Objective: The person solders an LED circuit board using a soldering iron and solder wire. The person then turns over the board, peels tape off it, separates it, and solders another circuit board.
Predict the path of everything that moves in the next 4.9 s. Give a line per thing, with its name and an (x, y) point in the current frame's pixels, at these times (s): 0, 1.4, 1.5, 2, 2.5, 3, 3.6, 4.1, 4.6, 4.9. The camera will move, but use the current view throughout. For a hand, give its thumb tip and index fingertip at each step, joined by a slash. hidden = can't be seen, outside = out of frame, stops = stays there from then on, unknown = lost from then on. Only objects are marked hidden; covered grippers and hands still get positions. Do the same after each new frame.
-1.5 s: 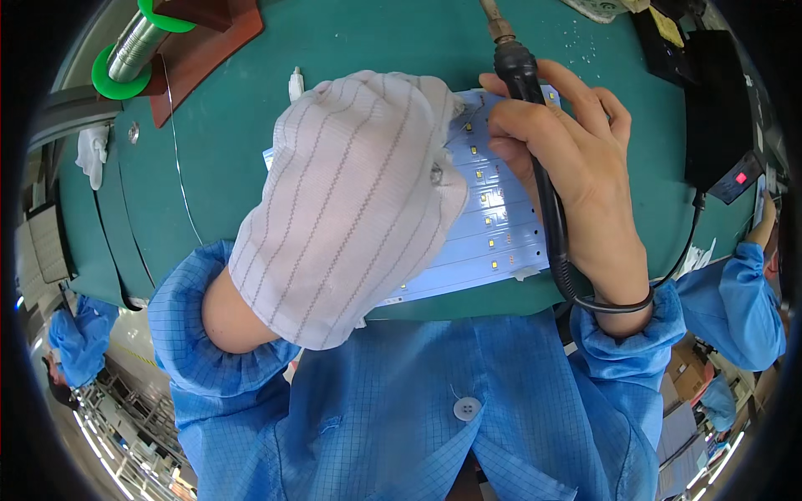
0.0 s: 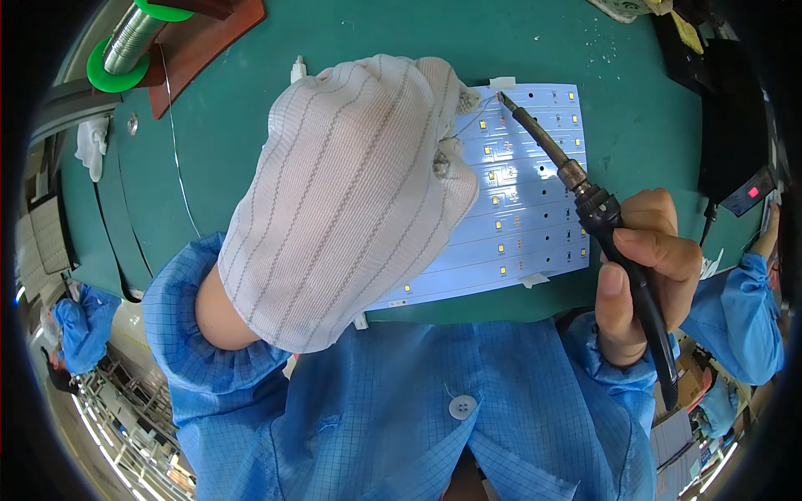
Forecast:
black soldering iron: (597, 210) (558, 234) (582, 235) (633, 173) (636, 161) (638, 145) (635, 140) (668, 137) (690, 69) (711, 159)
thin silver solder wire: (183, 194) (178, 208) (176, 217) (176, 210) (179, 207) (177, 209) (179, 205) (176, 200) (161, 216) (167, 217)
left hand: (399, 171)/(406, 161) (373, 173)/(397, 169) (366, 182)/(387, 179) (396, 165)/(420, 158) (401, 163)/(416, 123) (401, 150)/(422, 109) (392, 149)/(416, 124) (400, 146)/(430, 102) (373, 162)/(380, 140) (404, 173)/(422, 140)
right hand: (588, 268)/(624, 238) (534, 292)/(578, 271) (569, 307)/(610, 261) (673, 240)/(659, 194) (682, 213)/(667, 166) (692, 195)/(670, 145) (684, 195)/(664, 148) (718, 206)/(694, 149) (683, 90)/(680, 48) (726, 215)/(723, 171)

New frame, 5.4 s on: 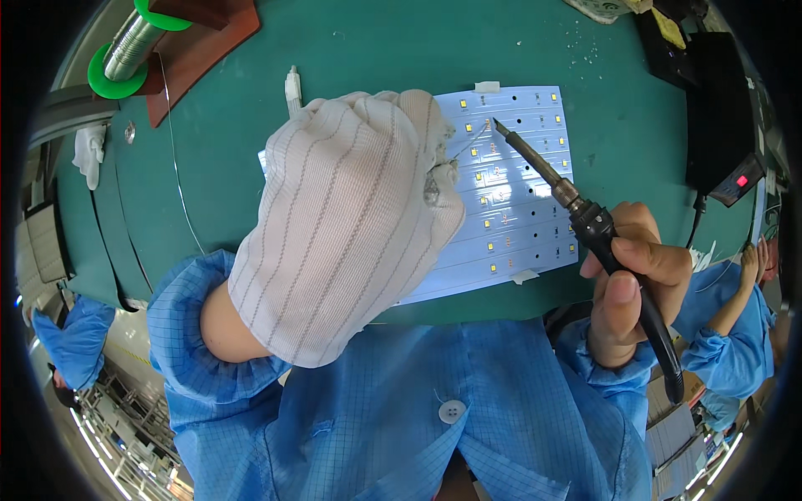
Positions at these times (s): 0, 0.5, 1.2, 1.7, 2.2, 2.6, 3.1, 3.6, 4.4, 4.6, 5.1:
black soldering iron: (593, 225) (579, 227) (558, 249) (597, 235) (590, 177) (644, 193) (591, 206) (586, 195) (558, 237) (567, 243) (563, 243)
white LED circuit board: (466, 197) (466, 197) (466, 197) (466, 197) (437, 175) (432, 178) (465, 161) stops
thin silver solder wire: (184, 207) (158, 255) (176, 224) (188, 211) (168, 228) (170, 225) (180, 217) (198, 189) (185, 208) (186, 208) (179, 224)
left hand: (405, 185)/(410, 132) (413, 175)/(411, 123) (407, 166)/(411, 124) (399, 174)/(406, 124) (372, 145)/(392, 111) (373, 190)/(388, 170) (382, 173)/(398, 143) (373, 184)/(385, 157) (406, 163)/(416, 133) (404, 163)/(417, 132) (411, 171)/(420, 134)
right hand: (600, 292)/(621, 250) (595, 293)/(611, 246) (546, 312)/(579, 271) (555, 315)/(587, 287) (534, 249)/(561, 224) (618, 297)/(641, 223) (626, 265)/(627, 220) (617, 256)/(620, 216) (563, 297)/(591, 257) (568, 305)/(596, 263) (577, 303)/(600, 263)

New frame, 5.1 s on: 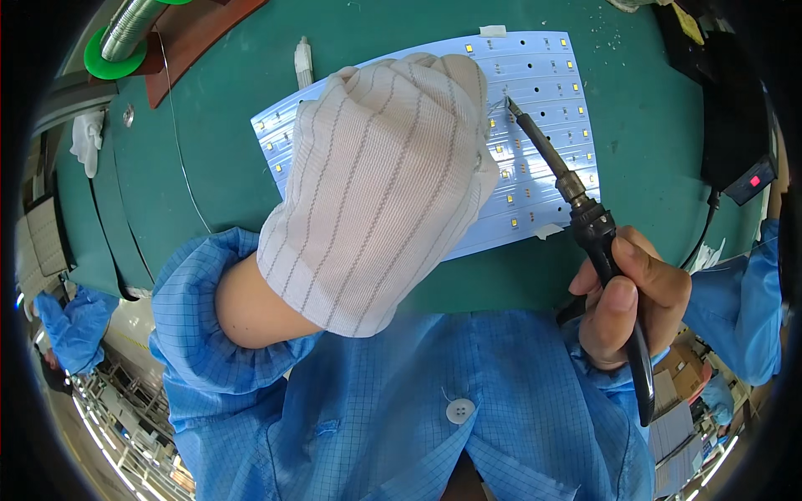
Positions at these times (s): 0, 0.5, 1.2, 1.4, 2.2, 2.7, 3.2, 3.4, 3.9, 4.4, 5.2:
black soldering iron: (591, 225) (641, 215) (661, 57) (617, 121) (640, 223) (616, 213) (620, 207) (613, 221) (584, 244) (624, 213) (573, 254)
thin silver solder wire: (188, 185) (179, 164) hidden hidden (181, 196) (192, 188) (194, 185) (189, 191) (189, 188) (191, 186) (197, 186)
left hand: (441, 143)/(455, 104) (434, 135)/(451, 106) (389, 99)/(386, 85) (413, 179)/(428, 154) (424, 175)/(437, 136) (431, 165)/(430, 112) (433, 153)/(432, 106) (434, 153)/(434, 108) (440, 152)/(437, 124) (438, 148)/(438, 119) (431, 155)/(429, 123)
right hand: (603, 286)/(626, 248) (661, 281)/(670, 234) (621, 97)/(637, 87) (573, 227)/(616, 217) (666, 278)/(668, 223) (642, 264)/(652, 220) (644, 257)/(651, 214) (629, 274)/(648, 231) (577, 301)/(623, 260) (641, 271)/(660, 230) (552, 312)/(603, 283)

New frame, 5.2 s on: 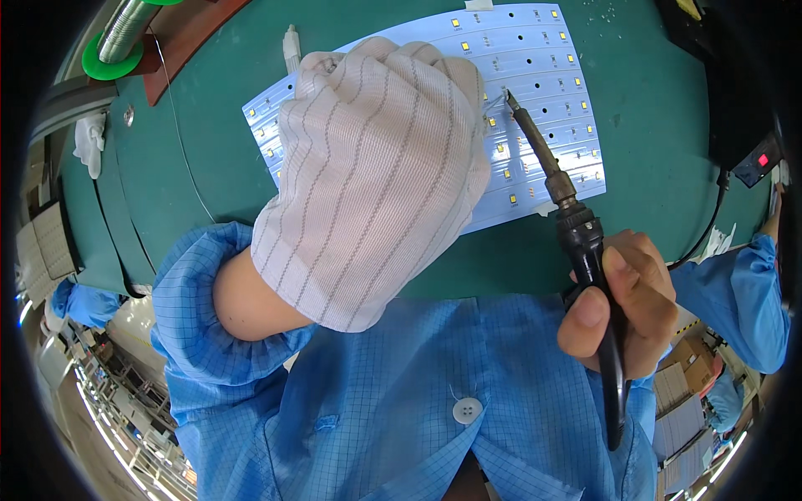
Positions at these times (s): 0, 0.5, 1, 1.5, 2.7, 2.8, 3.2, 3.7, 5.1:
black soldering iron: (579, 230) (712, 78) (648, 100) (675, 142) (613, 195) (619, 192) (600, 220) (575, 240) (652, 157)
thin silver solder wire: (190, 175) (179, 175) (178, 180) (182, 186) (184, 182) (208, 152) (179, 191) (178, 193) (190, 167)
left hand: (426, 134)/(421, 101) (419, 146)/(421, 108) (419, 145)/(423, 113) (416, 135)/(432, 119) (429, 142)/(411, 81) (435, 138)/(419, 77) (435, 142)/(424, 105) (428, 137)/(423, 114) (433, 132)/(432, 86)
right hand: (559, 294)/(613, 261) (699, 145)/(715, 110) (623, 156)/(634, 130) (656, 240)/(671, 173) (663, 256)/(652, 199) (664, 254)/(653, 199) (624, 286)/(641, 224) (563, 314)/(617, 258) (689, 232)/(685, 175)

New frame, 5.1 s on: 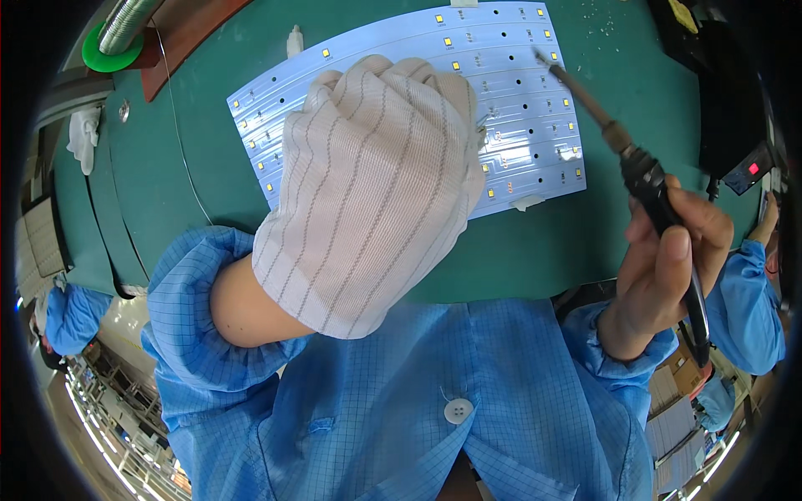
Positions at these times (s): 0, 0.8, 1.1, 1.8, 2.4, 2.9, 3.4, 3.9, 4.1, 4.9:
black soldering iron: (643, 174) (650, 215) (604, 243) (603, 236) (586, 261) (553, 283) (712, 100) (609, 139) (594, 120) (604, 104)
white LED circuit board: (479, 106) (479, 106) (479, 106) (479, 106) (479, 106) (479, 106) (479, 106) (479, 106) (403, 86) (396, 95)
thin silver solder wire: (188, 175) (178, 188) (189, 190) (195, 184) (200, 186) (191, 199) (188, 182) (179, 190) (180, 188) (187, 198)
left hand: (431, 146)/(432, 102) (428, 192)/(432, 147) (423, 181)/(422, 136) (416, 167)/(419, 129) (432, 167)/(435, 144) (429, 172)/(433, 145) (421, 175)/(436, 152) (427, 164)/(428, 141) (415, 140)/(414, 119) (420, 189)/(439, 144)
right hand: (676, 246)/(674, 191) (684, 280)/(678, 226) (624, 303)/(639, 253) (626, 300)/(636, 244) (586, 320)/(619, 270) (535, 338)/(582, 299) (687, 136)/(696, 92) (555, 216)/(591, 190) (534, 193)/(565, 168) (531, 191)/(577, 153)

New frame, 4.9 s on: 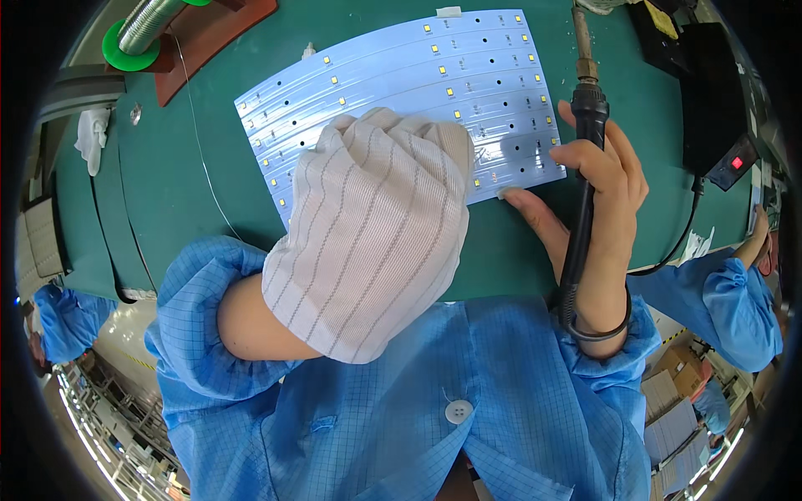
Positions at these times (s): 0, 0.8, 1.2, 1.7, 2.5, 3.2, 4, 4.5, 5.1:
black soldering iron: (589, 106) (602, 127) (608, 120) (606, 122) (600, 105) (594, 226) (593, 218) (574, 247) (585, 241)
thin silver solder wire: (208, 185) (211, 227) (213, 269) (200, 262) (174, 143) (223, 175) (226, 181) (224, 189) (230, 182)
left hand: (426, 186)/(444, 144) (393, 271)/(413, 238) (363, 351)/(361, 336) (359, 318)/(363, 288) (304, 201)/(300, 177) (433, 170)/(442, 132) (432, 169)/(432, 117) (445, 157)/(448, 138) (438, 157)/(439, 134)
right hand: (526, 190)/(566, 151) (540, 199)/(577, 168) (548, 182)/(580, 152) (547, 183)/(578, 153) (551, 170)/(577, 145) (614, 284)/(634, 236) (620, 268)/(632, 223) (576, 303)/(614, 256) (584, 305)/(624, 258)

